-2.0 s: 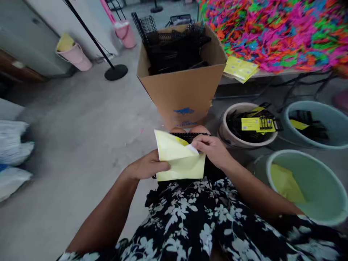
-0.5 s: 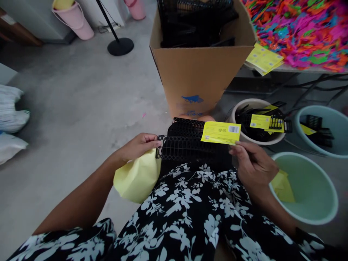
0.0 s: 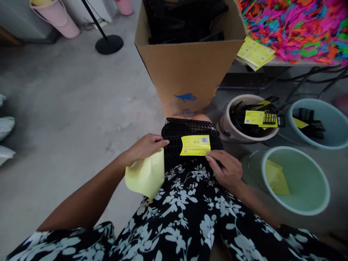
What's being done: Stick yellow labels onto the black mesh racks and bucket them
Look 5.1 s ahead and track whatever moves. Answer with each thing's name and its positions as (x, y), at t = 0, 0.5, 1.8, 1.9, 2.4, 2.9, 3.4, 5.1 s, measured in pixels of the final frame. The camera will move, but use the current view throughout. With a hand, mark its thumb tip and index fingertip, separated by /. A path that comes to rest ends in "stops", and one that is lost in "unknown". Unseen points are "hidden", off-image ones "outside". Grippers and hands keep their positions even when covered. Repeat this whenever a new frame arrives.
pale yellow empty backing sheet: (146, 174) (147, 175) (148, 174) (149, 175) (148, 175) (148, 176) (148, 175) (162, 133)
yellow printed label: (195, 145) (189, 143) (189, 145) (189, 146) (190, 146) (188, 146) (189, 148) (280, 139)
black mesh rack: (190, 146) (189, 142) (190, 143) (190, 143) (191, 144) (189, 144) (190, 144) (280, 133)
left hand: (171, 143)/(159, 149) (171, 142)/(159, 148) (170, 142)/(159, 148) (170, 142)/(160, 149) (170, 143)/(160, 149) (170, 143)/(160, 149) (171, 143)/(160, 149) (159, 103)/(159, 116)
right hand: (209, 158)/(206, 155) (202, 153)/(199, 151) (201, 155)/(198, 153) (201, 157)/(199, 155) (202, 157)/(199, 154) (200, 156)/(197, 154) (197, 157)/(195, 155) (266, 147)/(280, 143)

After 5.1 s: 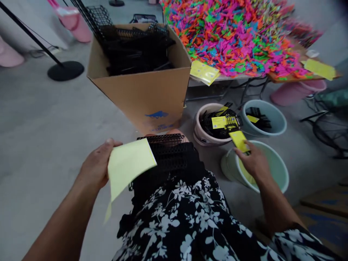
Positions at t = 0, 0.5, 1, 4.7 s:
pale yellow empty backing sheet: (129, 165) (139, 149) (130, 145) hidden
yellow printed label: (239, 141) (234, 114) (217, 123) (217, 123)
black mesh rack: (237, 136) (235, 116) (223, 121) (223, 121)
sheet of yellow labels: (204, 72) (204, 72) (204, 72) (203, 40)
left hand: (118, 137)/(124, 147) (126, 133)/(124, 134) (118, 142)/(113, 141) (140, 136)/(143, 126)
right hand: (232, 149)/(241, 143) (234, 117)/(240, 116) (198, 95)/(204, 98) (209, 60)/(208, 65)

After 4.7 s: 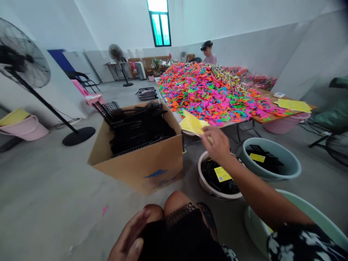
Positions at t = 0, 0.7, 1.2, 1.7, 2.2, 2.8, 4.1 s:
sheet of yellow labels: (193, 123) outside outside outside outside outside outside
left hand: (140, 235)/(145, 212) (146, 259)/(148, 235) outside/(110, 229) (160, 258)/(129, 226) outside/(135, 223) outside outside
right hand: (202, 135)/(201, 137) outside/(169, 216) (185, 243)/(178, 215) outside/(143, 260) outside outside outside

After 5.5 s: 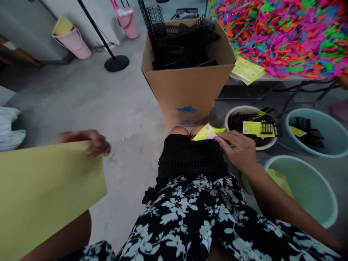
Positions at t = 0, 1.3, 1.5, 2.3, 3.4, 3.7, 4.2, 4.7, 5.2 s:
sheet of yellow labels: hidden (166, 191) (167, 190) (174, 185) (173, 189) (165, 191) (161, 198) (162, 195) (158, 198)
yellow printed label: (208, 133) (203, 144) (201, 142) (200, 141) (198, 143) (198, 145) (194, 148) (197, 148) (198, 148)
right hand: (218, 140)/(215, 138) (208, 142)/(208, 146) (206, 140)/(206, 144) (206, 142)/(207, 146) (206, 144)/(208, 141) (207, 144)/(208, 145) (189, 149)/(191, 137) (203, 150)/(203, 138) (206, 146)/(203, 143)

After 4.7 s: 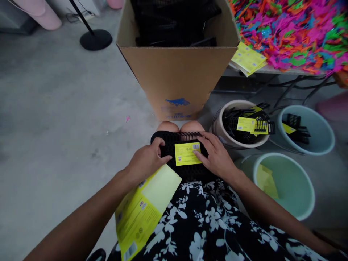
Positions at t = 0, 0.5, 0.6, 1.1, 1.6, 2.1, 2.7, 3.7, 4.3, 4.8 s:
sheet of yellow labels: (145, 207) (140, 212) (140, 214) (144, 211) (149, 201) (149, 190) (150, 176) (175, 149) (163, 134) (176, 149)
yellow printed label: (188, 154) (189, 153) (190, 154) (188, 153) (187, 152) (255, 122) (249, 124) stops
black mesh rack: (188, 152) (189, 153) (189, 153) (188, 153) (187, 151) (258, 127) stops
left hand: (170, 156)/(165, 147) (173, 163)/(172, 148) (178, 167)/(172, 148) (179, 163)/(170, 153) (175, 161)/(169, 151) unknown
right hand: (196, 152)/(196, 138) (199, 147)/(195, 143) (199, 146)/(196, 144) (187, 167)/(187, 145) (200, 165)/(196, 146) (257, 136)/(269, 127) (242, 123)/(238, 119) (182, 149)/(181, 150) (170, 134)/(180, 121) (190, 125)/(187, 128)

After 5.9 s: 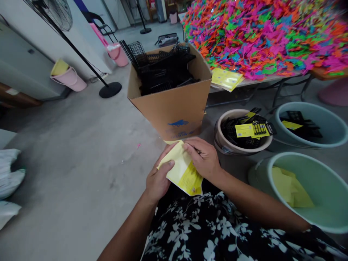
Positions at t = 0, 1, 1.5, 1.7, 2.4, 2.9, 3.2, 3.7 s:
sheet of yellow labels: (182, 168) (185, 171) (116, 168) (120, 194) (161, 182) (164, 180) stops
yellow printed label: hidden (191, 147) (207, 143) (201, 146) (189, 153) (190, 155) stops
left hand: (175, 161)/(176, 144) (176, 167)/(178, 147) (104, 164)/(107, 160) (115, 170)/(125, 168) (181, 157)/(175, 160) (182, 155)/(176, 158) stops
right hand: (186, 146)/(181, 147) (188, 140)/(187, 143) (212, 134)/(211, 136) (210, 147)/(207, 145) (197, 156)/(193, 153) (197, 158)/(193, 155) (197, 158)/(193, 155) (198, 152)/(197, 150)

